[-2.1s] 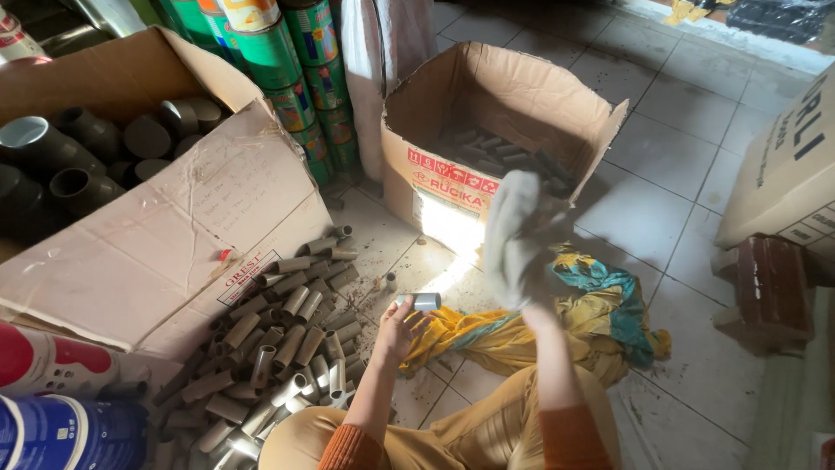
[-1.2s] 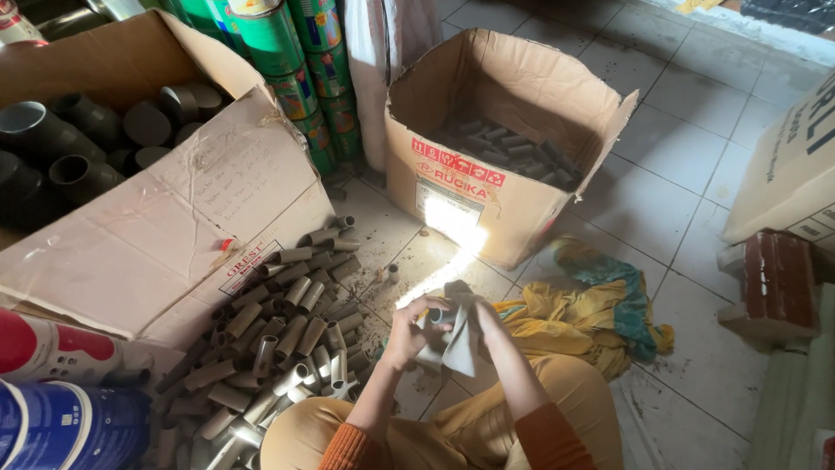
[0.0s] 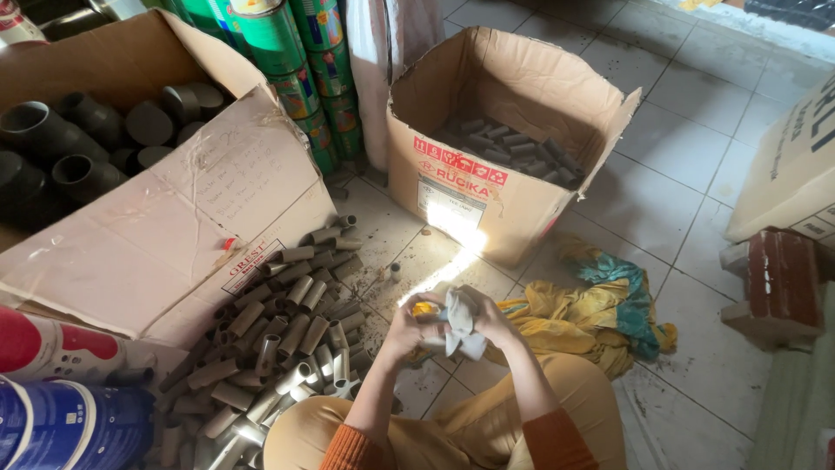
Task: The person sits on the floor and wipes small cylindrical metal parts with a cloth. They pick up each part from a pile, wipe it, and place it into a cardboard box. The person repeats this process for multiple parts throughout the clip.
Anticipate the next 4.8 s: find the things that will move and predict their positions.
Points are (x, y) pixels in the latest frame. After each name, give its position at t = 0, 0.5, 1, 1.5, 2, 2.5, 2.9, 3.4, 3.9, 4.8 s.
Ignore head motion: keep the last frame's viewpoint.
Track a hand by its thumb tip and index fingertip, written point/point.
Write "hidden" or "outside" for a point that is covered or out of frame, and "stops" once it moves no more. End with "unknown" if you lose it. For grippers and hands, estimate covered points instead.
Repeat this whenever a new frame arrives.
short grey pipe fitting: (436, 317) (436, 305) (422, 287) (411, 288) (409, 287) (416, 290) (417, 308) (427, 307) (433, 290) (526, 135)
light grey rag: (461, 321) (456, 307) (459, 326) (432, 326) (419, 330) (436, 308) (433, 321) (450, 313) (533, 237) (530, 206)
left hand: (450, 331)/(439, 297) (446, 314)/(433, 302) (408, 286)/(405, 270) (403, 283)/(400, 266) (417, 289)/(397, 275) (428, 300)/(419, 280) (433, 310)/(435, 295) (448, 322)/(440, 301) (436, 308)/(422, 288) (353, 279)/(346, 270)
right hand: (447, 320)/(448, 302) (461, 289)/(461, 285) (452, 315)/(449, 300) (430, 331)/(425, 315) (436, 326)/(425, 312) (433, 308)/(426, 293) (442, 318)/(429, 306) (454, 301)/(454, 300) (574, 190)/(601, 192) (519, 137)/(529, 116)

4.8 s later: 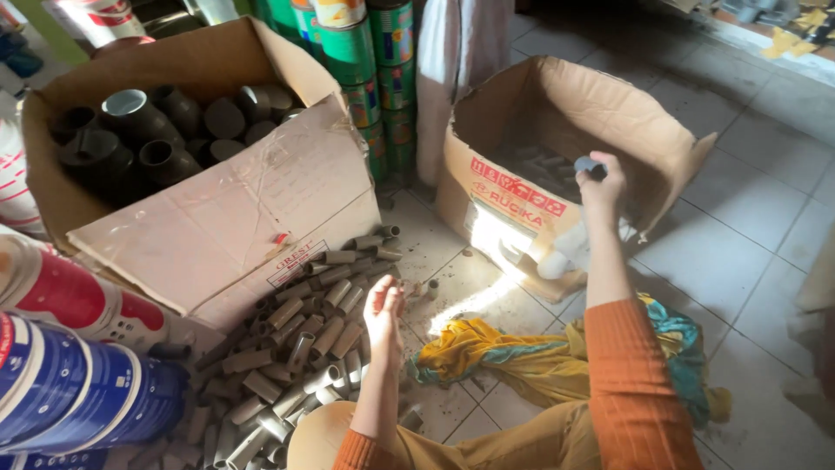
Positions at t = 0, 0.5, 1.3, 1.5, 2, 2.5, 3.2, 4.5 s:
short grey pipe fitting: (339, 257) (339, 257) (340, 258) (359, 258) (431, 324) (449, 345) (449, 341) (444, 337)
yellow and teal cloth: (568, 363) (568, 363) (568, 363) (577, 344) (598, 356) (610, 356) (607, 347) (614, 348)
left hand: (396, 288)/(390, 277) (333, 282)/(323, 273) (330, 257)/(326, 258) (353, 253)/(346, 257) (438, 325)/(431, 327) (457, 349)/(450, 348) (447, 340)/(441, 342) (454, 330)/(436, 349)
right hand: (581, 168)/(594, 149) (479, 292)/(476, 290) (477, 348)/(474, 345) (433, 365)/(431, 360) (498, 329)/(499, 333) (471, 342)/(467, 342) (456, 350)/(445, 337) (455, 336)/(442, 322)

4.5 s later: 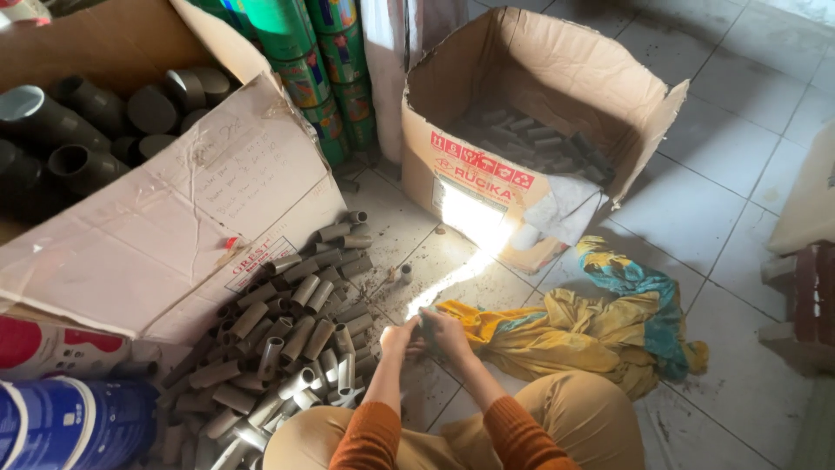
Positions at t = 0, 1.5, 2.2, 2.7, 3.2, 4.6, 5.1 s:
short grey pipe fitting: (423, 324) (433, 324) (441, 320) (448, 317) (437, 309) (439, 322) (436, 318)
yellow and teal cloth: (590, 332) (602, 343) stops
left hand: (431, 317)/(415, 337) (445, 327)/(434, 313) (462, 335)/(458, 315) (463, 335)/(444, 305) (447, 321)/(429, 307) (445, 310)/(443, 316) (457, 317)/(439, 313)
right hand: (433, 322)/(419, 308) (446, 325)/(448, 318) (463, 307)/(462, 305) (470, 302)/(462, 304) (474, 304)/(471, 300) (448, 323)/(450, 312) (461, 307)/(459, 306)

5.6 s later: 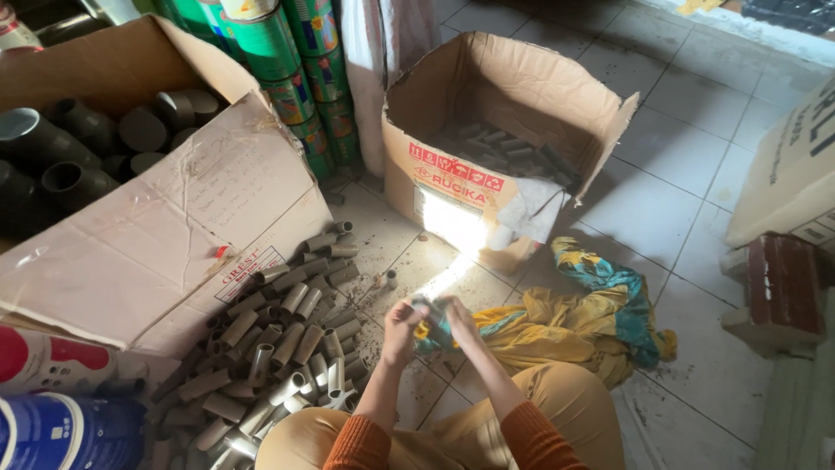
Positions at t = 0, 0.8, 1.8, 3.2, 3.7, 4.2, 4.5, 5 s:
short grey pipe fitting: (423, 307) (399, 305) (404, 304) (410, 306) (416, 304) (420, 313) stops
light grey rag: (527, 213) (546, 220) (599, 275) (537, 305) (495, 291) (457, 309) stops
yellow and teal cloth: (569, 324) (545, 337) (545, 337) (565, 304) (529, 324) (522, 303) stops
left hand: (431, 306)/(422, 301) (400, 294)/(394, 293) (401, 291)/(395, 290) (407, 293)/(404, 295) (407, 295)/(409, 296) (415, 301)/(411, 302) (420, 308)/(412, 308) (428, 307)/(410, 303)
right hand: (440, 305)/(439, 300) (585, 199)/(578, 196) (646, 253)/(649, 242) (547, 265)/(553, 256) (522, 273)/(537, 258) (437, 329)/(441, 335) (438, 341)/(436, 341) (446, 331)/(437, 331)

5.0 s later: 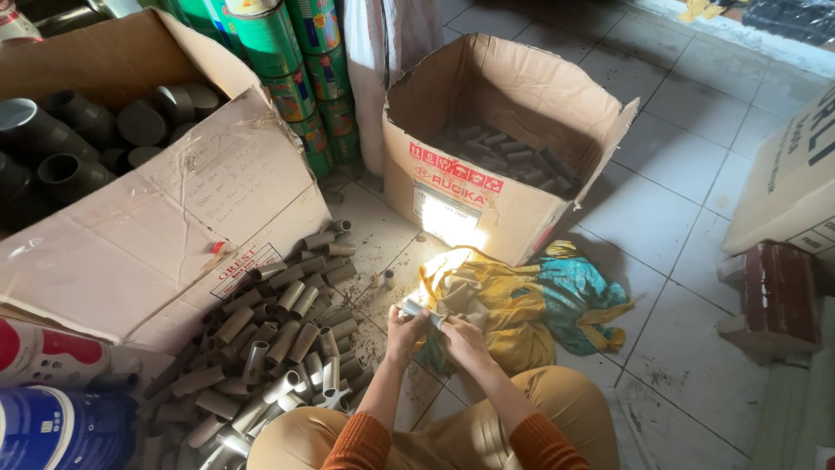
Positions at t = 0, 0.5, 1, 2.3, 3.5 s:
short grey pipe fitting: (421, 312) (415, 309) (423, 310) (433, 318) (469, 322)
left hand: (428, 307)/(410, 303) (413, 298)/(402, 306) (425, 305)/(411, 301) (433, 308)/(426, 294) (470, 332)/(464, 320)
right hand: (445, 331)/(437, 331) (448, 329)/(447, 334) (444, 313)/(444, 303) (452, 329)/(447, 332) (479, 302)/(480, 319)

